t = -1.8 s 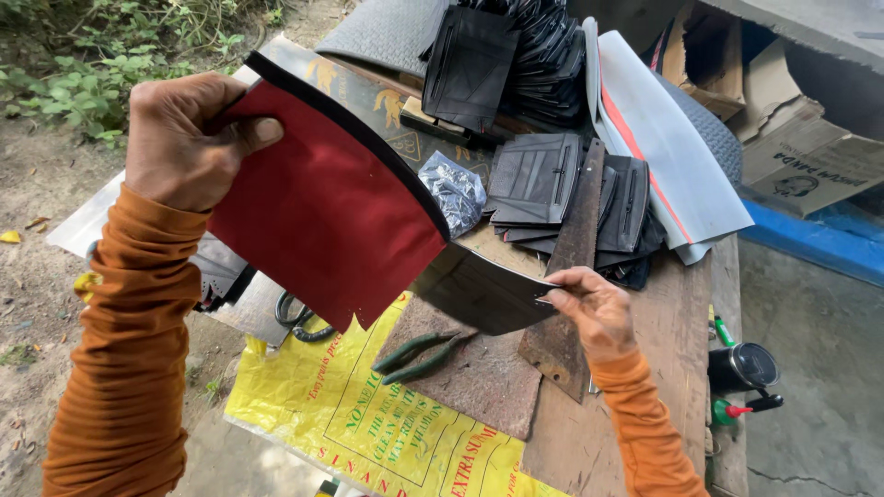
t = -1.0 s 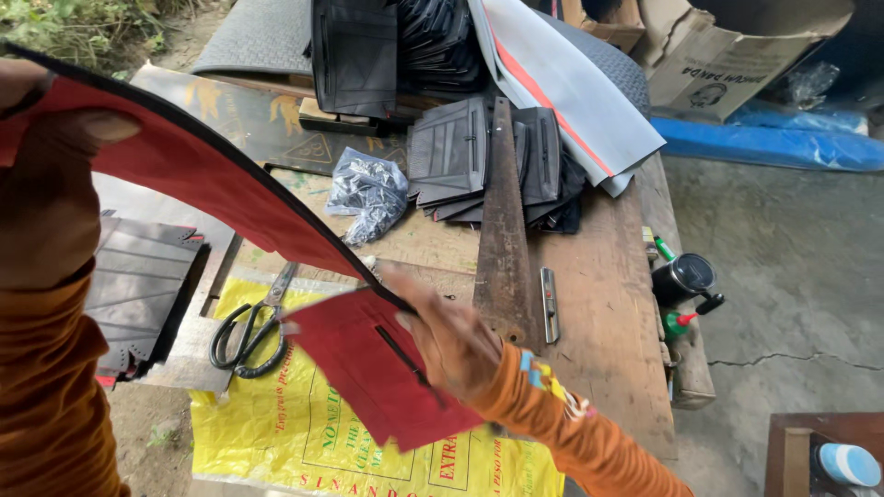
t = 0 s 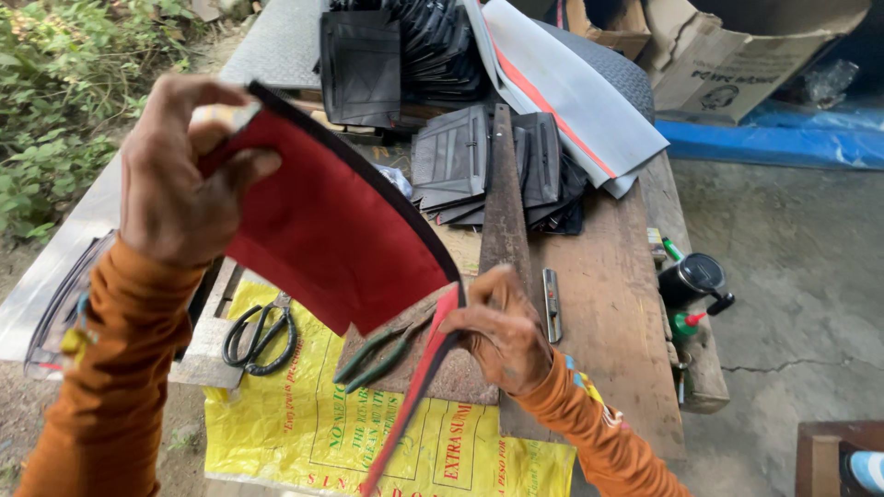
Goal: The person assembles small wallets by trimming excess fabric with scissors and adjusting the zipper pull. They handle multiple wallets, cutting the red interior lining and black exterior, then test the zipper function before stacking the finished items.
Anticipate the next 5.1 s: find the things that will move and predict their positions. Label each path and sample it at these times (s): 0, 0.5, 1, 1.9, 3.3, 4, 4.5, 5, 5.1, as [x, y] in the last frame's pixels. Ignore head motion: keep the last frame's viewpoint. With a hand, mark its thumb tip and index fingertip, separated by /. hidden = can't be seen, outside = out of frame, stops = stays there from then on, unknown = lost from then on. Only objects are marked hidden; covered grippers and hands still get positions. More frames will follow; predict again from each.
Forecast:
black wallet panel with red lining: [366, 255] [405, 324] [421, 314] [394, 326] [410, 318] [413, 311] [366, 348] [279, 344] [282, 345]
left hand: [267, 153]/[231, 115] [290, 283]/[325, 279] [324, 301]/[350, 298] [331, 281]/[321, 302] [340, 293]/[322, 309] [340, 273]/[335, 278] [317, 288]/[306, 294] [302, 275]/[299, 269] [305, 274]/[300, 265]
right hand: [442, 336]/[443, 318] [462, 290]/[479, 287] [489, 276]/[499, 283] [466, 315]/[466, 285] [487, 283]/[487, 270] [506, 286]/[503, 276] [481, 368]/[475, 353] [391, 264]/[385, 260] [368, 250]/[359, 248]

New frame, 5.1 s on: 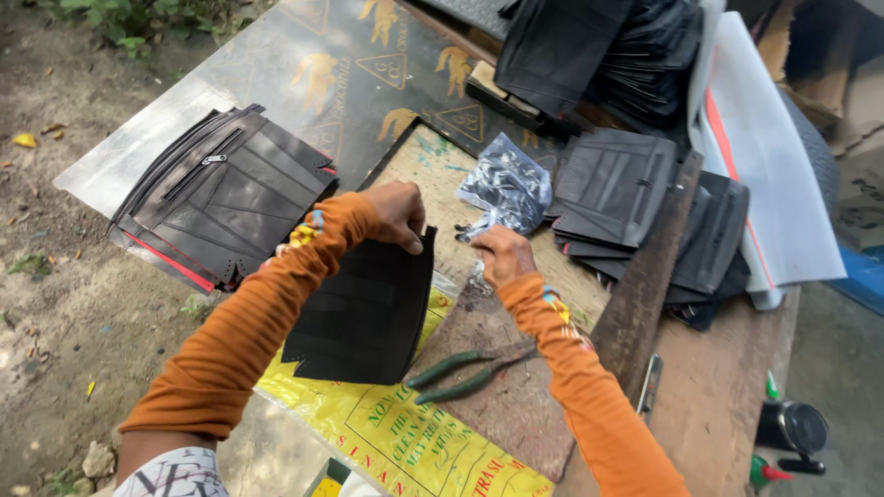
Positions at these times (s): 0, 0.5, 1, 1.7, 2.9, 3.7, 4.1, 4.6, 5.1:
black wallet panel with red lining: [363, 311] [366, 314] [378, 314] [381, 317] [378, 319] [396, 263] [394, 251] [411, 294] [480, 402]
small metal zipper slider: [477, 242] [455, 229] [476, 228] [459, 242] [457, 241] hidden hidden [361, 75] [518, 273]
left hand: [415, 249]/[411, 236] [415, 247]/[414, 236] [441, 254]/[443, 246] [448, 247]/[455, 244] [447, 248]/[448, 249] [434, 188]/[438, 177] [366, 45]/[374, 39] [327, 78]/[335, 75] [504, 278]/[507, 283]
right hand: [481, 249]/[475, 243] [463, 223]/[454, 217] [491, 233]/[481, 222] [474, 238]/[466, 232] [470, 239]/[464, 233] [474, 282]/[462, 203] [537, 334]/[531, 324] [543, 428]/[542, 411] [560, 353]/[571, 321]

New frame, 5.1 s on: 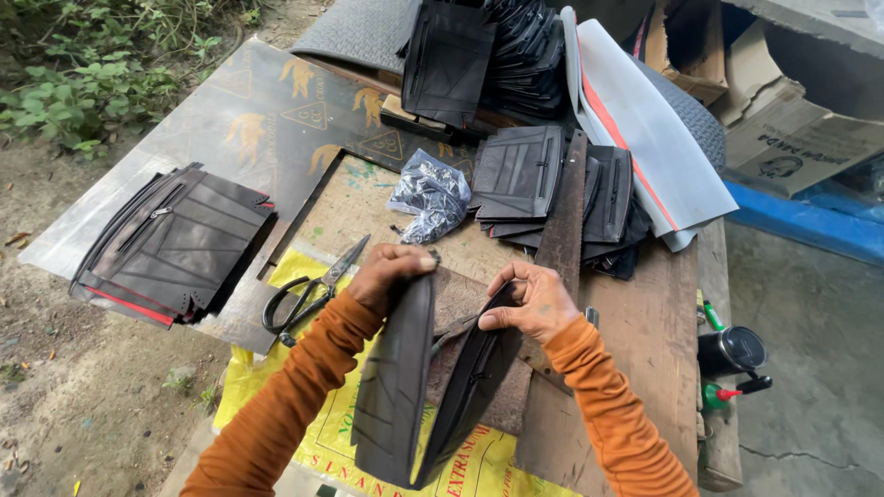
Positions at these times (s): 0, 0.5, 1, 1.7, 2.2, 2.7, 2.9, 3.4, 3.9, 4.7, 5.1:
black wallet panel with red lining: [421, 380] [416, 380] [409, 378] [424, 376] [424, 377] [426, 379] [430, 379] [430, 382] [435, 384] [445, 383] [450, 383]
small metal zipper slider: [434, 257] [440, 266] [431, 260] [464, 287] [470, 290] [473, 296] [473, 301] stops
left hand: [421, 263]/[427, 268] [431, 275]/[434, 280] [423, 269]/[424, 276] [456, 303]/[455, 300] [461, 305]/[462, 304] [464, 309]/[462, 306] [463, 308]/[473, 298] [464, 304]/[469, 299] [463, 304]/[472, 297] [468, 299]/[476, 297] [471, 300]/[476, 301]
right hand: [485, 320]/[492, 291] [493, 314]/[491, 305] [516, 314]/[513, 307] [488, 307]/[502, 277] [488, 311]/[502, 283] [484, 314]/[480, 287] [484, 310]/[481, 289] [487, 308]/[482, 289] [486, 309]/[479, 293] [488, 305]/[485, 290] [490, 302]/[487, 288]

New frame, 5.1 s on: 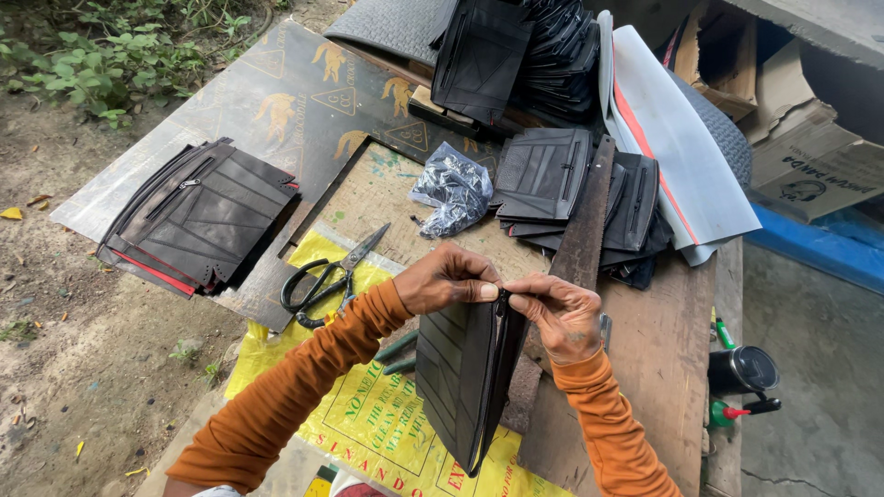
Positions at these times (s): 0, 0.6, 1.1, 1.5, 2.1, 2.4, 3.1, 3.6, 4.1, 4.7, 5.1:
black wallet panel with red lining: [467, 376] [467, 374] [478, 376] [477, 378] [479, 376] [480, 375] [479, 328] [463, 258] [458, 282] [484, 281] [469, 280]
small metal zipper slider: [501, 298] [500, 298] [504, 293] [508, 294] [522, 286] [522, 290] [510, 284] [475, 306] [486, 329] hidden hidden
left hand: [495, 295]/[499, 297] [493, 293]/[499, 295] [500, 288]/[500, 293] [500, 288]/[500, 295] [511, 279]/[512, 286] [511, 281]/[510, 288] [501, 231]/[500, 238] [462, 163]/[461, 174] [474, 181]/[470, 194] [472, 202]/[475, 221] [506, 254]/[509, 257]
right hand: [512, 300]/[511, 285] [512, 299]/[511, 286] [515, 289]/[515, 286] [516, 293]/[518, 291] [524, 303]/[533, 284] [532, 304]/[529, 289] [519, 281]/[520, 279] [485, 309]/[485, 304] [490, 351]/[492, 349] [546, 275]/[552, 252] [522, 279]/[525, 248]

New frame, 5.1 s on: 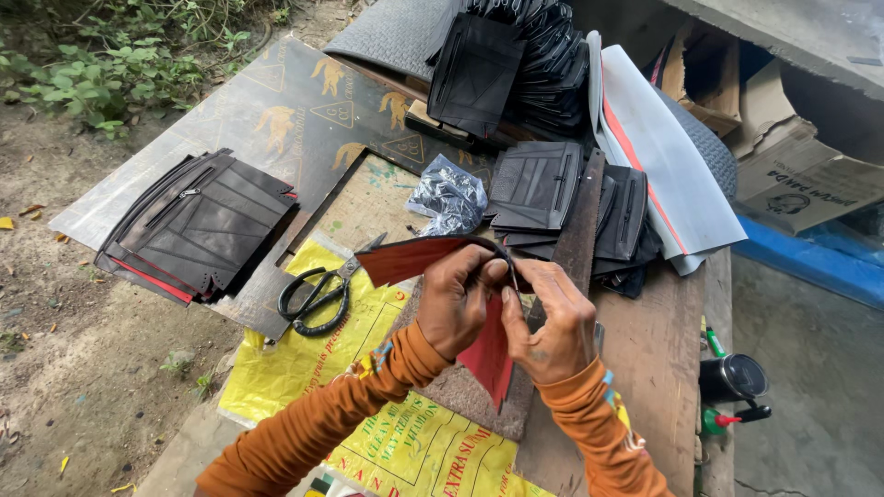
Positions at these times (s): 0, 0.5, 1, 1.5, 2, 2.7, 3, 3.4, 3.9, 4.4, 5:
black wallet panel with red lining: [463, 290] [485, 319] [484, 322] [461, 322] [474, 328] [462, 296] [464, 293] [464, 299] [473, 311] stops
left hand: [499, 265]/[501, 268] [497, 293]/[494, 304] [494, 303]/[493, 306] [517, 320]/[515, 323] [522, 337]/[512, 333] [515, 307]/[516, 300] [517, 308]/[519, 298] [505, 313]/[518, 305] [463, 266]/[488, 289] [458, 277]/[452, 264] [445, 284]/[453, 268]
right hand: [514, 290]/[516, 259] [522, 310]/[517, 301] [520, 320]/[519, 294] [530, 302]/[529, 298] [529, 306]/[542, 319] [531, 321]/[535, 295] [526, 315]/[531, 291] [521, 307]/[527, 291] [541, 290]/[545, 279] [528, 299]/[529, 288] [530, 301]/[530, 289]

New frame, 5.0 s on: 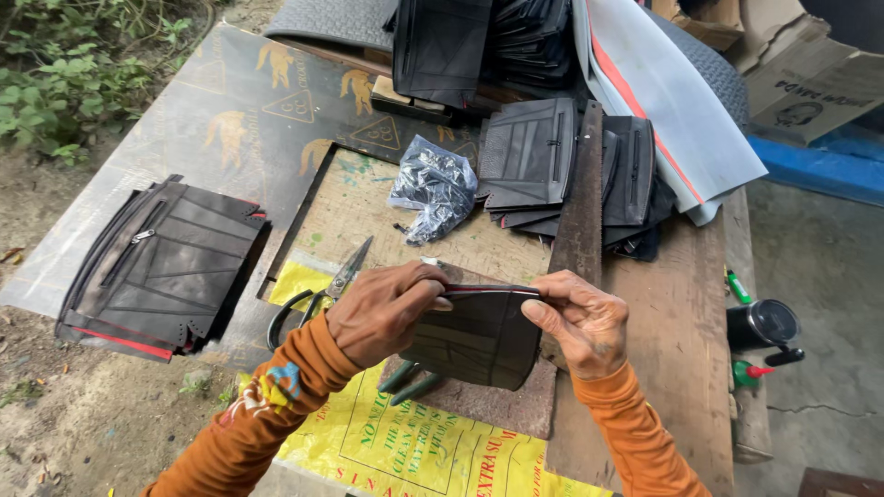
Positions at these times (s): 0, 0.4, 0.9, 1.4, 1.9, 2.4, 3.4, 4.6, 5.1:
black wallet panel with red lining: [472, 334] [471, 335] [470, 337] [485, 345] [484, 353] [493, 369] [643, 255] [570, 220] [525, 251]
green-handled pliers: [412, 382] [412, 382] [412, 382] [412, 382] [412, 382] [428, 366] [451, 342] [490, 366] [472, 397]
left hand: [432, 310]/[437, 293] [427, 311]/[435, 294] [421, 314]/[432, 295] [461, 314]/[463, 304] [469, 331]/[458, 317] [481, 361]/[497, 341] [458, 377]/[438, 350] [474, 409]/[461, 396] [430, 426]/[449, 400]
right hand: [532, 308]/[530, 293] [529, 310]/[529, 297] [525, 310]/[525, 297] [517, 316]/[520, 305] [515, 326]/[514, 318] [525, 355]/[523, 335] [619, 348]/[620, 302] [549, 308]/[581, 287] [525, 340]/[532, 335]

